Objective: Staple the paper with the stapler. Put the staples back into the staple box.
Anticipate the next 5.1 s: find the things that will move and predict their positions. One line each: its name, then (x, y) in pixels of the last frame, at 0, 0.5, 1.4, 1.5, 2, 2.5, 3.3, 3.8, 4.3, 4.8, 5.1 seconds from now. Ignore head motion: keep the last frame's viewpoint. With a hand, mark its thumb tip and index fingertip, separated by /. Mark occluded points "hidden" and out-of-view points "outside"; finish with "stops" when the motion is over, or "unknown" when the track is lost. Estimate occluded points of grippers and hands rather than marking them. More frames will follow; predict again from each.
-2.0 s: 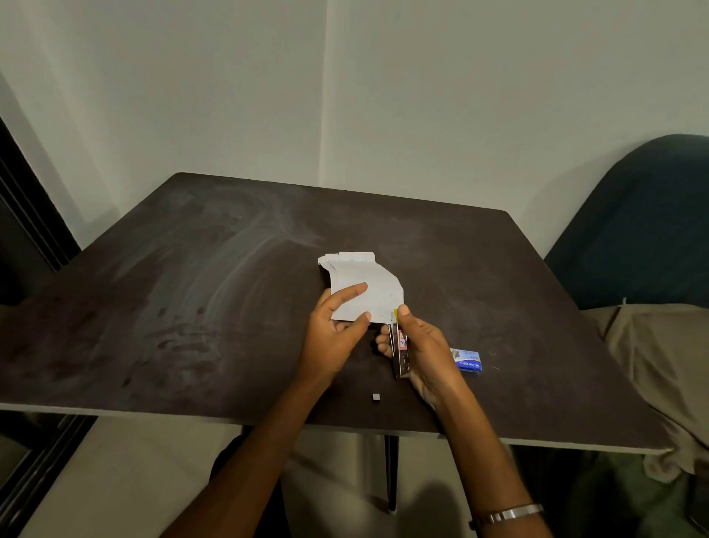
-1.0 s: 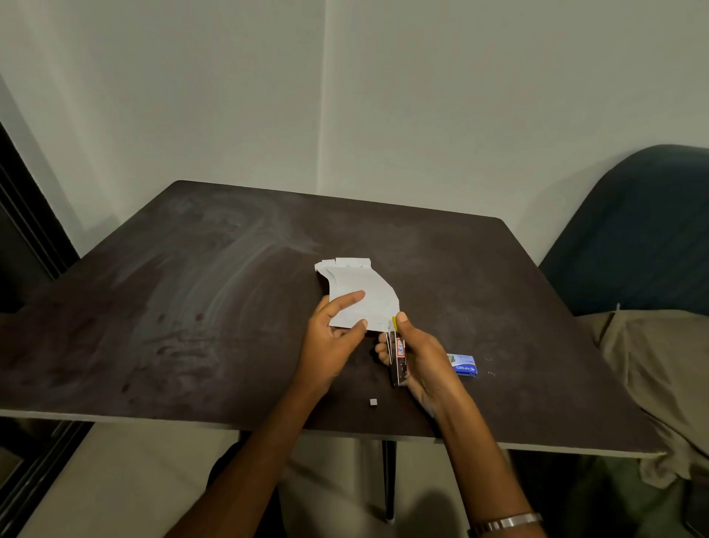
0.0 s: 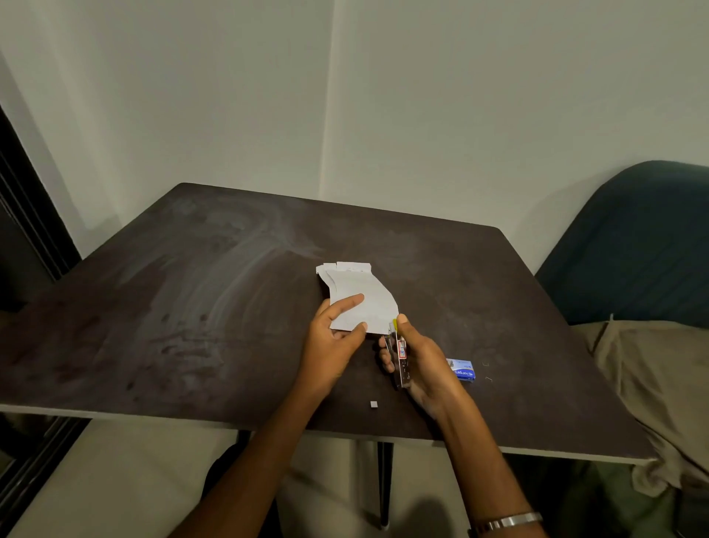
stack of white paper: (359, 297) (355, 297) (356, 294) (356, 295) (362, 295) (378, 299) (426, 288) (449, 285) (460, 278) (470, 275) (471, 277)
metal stapler with yellow tips: (399, 355) (395, 355) (386, 349) (380, 355) (370, 365) (382, 374) stops
left hand: (363, 323)/(364, 297) (359, 325)/(359, 298) (357, 320)/(354, 297) (358, 320)/(354, 297) (359, 323)/(363, 297) (371, 324)/(375, 298) (409, 313)/(411, 304) (426, 311)/(434, 305) (446, 307)/(452, 303) (455, 301)/(461, 290) (398, 298)/(407, 285)
right hand: (395, 315)/(376, 334) (389, 316)/(377, 351) (364, 340)/(369, 353) (357, 352)/(370, 357) (345, 372)/(361, 349) (409, 329)/(420, 329) (459, 321)/(457, 316) (483, 321)/(479, 317) (479, 319)/(473, 308) (489, 313)/(484, 301) (494, 320)/(491, 300)

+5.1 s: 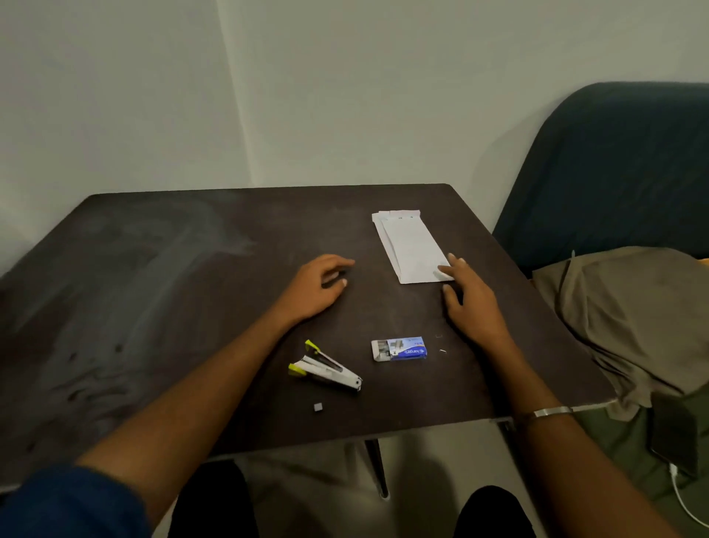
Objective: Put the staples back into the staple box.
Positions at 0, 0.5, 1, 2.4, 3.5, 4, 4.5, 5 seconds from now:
left hand: (341, 282)/(350, 265) (295, 355)/(302, 335) (304, 372)/(315, 331) (380, 355)/(377, 333) (383, 352)/(391, 346) (385, 358)/(392, 351) (375, 357)/(386, 333) (372, 353)/(378, 333)
right hand: (445, 286)/(440, 265) (386, 360)/(373, 345) (316, 406)/(315, 396) (385, 349)/(388, 346) (402, 357)/(402, 340) (409, 361)/(401, 340) (403, 356)/(392, 340) (400, 356)/(382, 334)

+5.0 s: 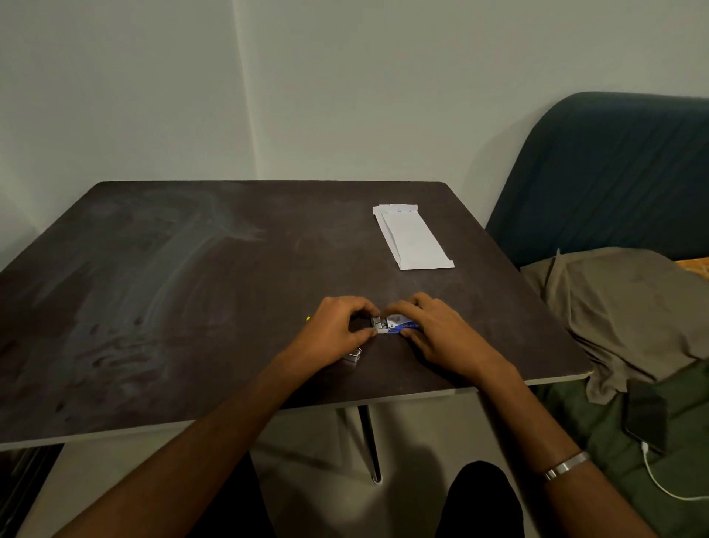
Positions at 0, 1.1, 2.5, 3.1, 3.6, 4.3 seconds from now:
metal stapler with yellow tips: (333, 345) (333, 345) (333, 345) (333, 345) (322, 342) (309, 340)
blue and white staple box: (398, 325) (400, 324) (409, 326) (397, 330) (345, 336) (329, 337)
left hand: (375, 328)/(381, 310) (379, 331)/(383, 321) (401, 339)/(397, 312) (344, 333)/(343, 306) (326, 353)/(326, 323) (328, 350)/(320, 321)
right hand: (401, 332)/(384, 312) (403, 334)/(400, 315) (408, 333)/(401, 315) (389, 338)/(390, 322) (338, 342)/(339, 323) (321, 348)/(321, 324)

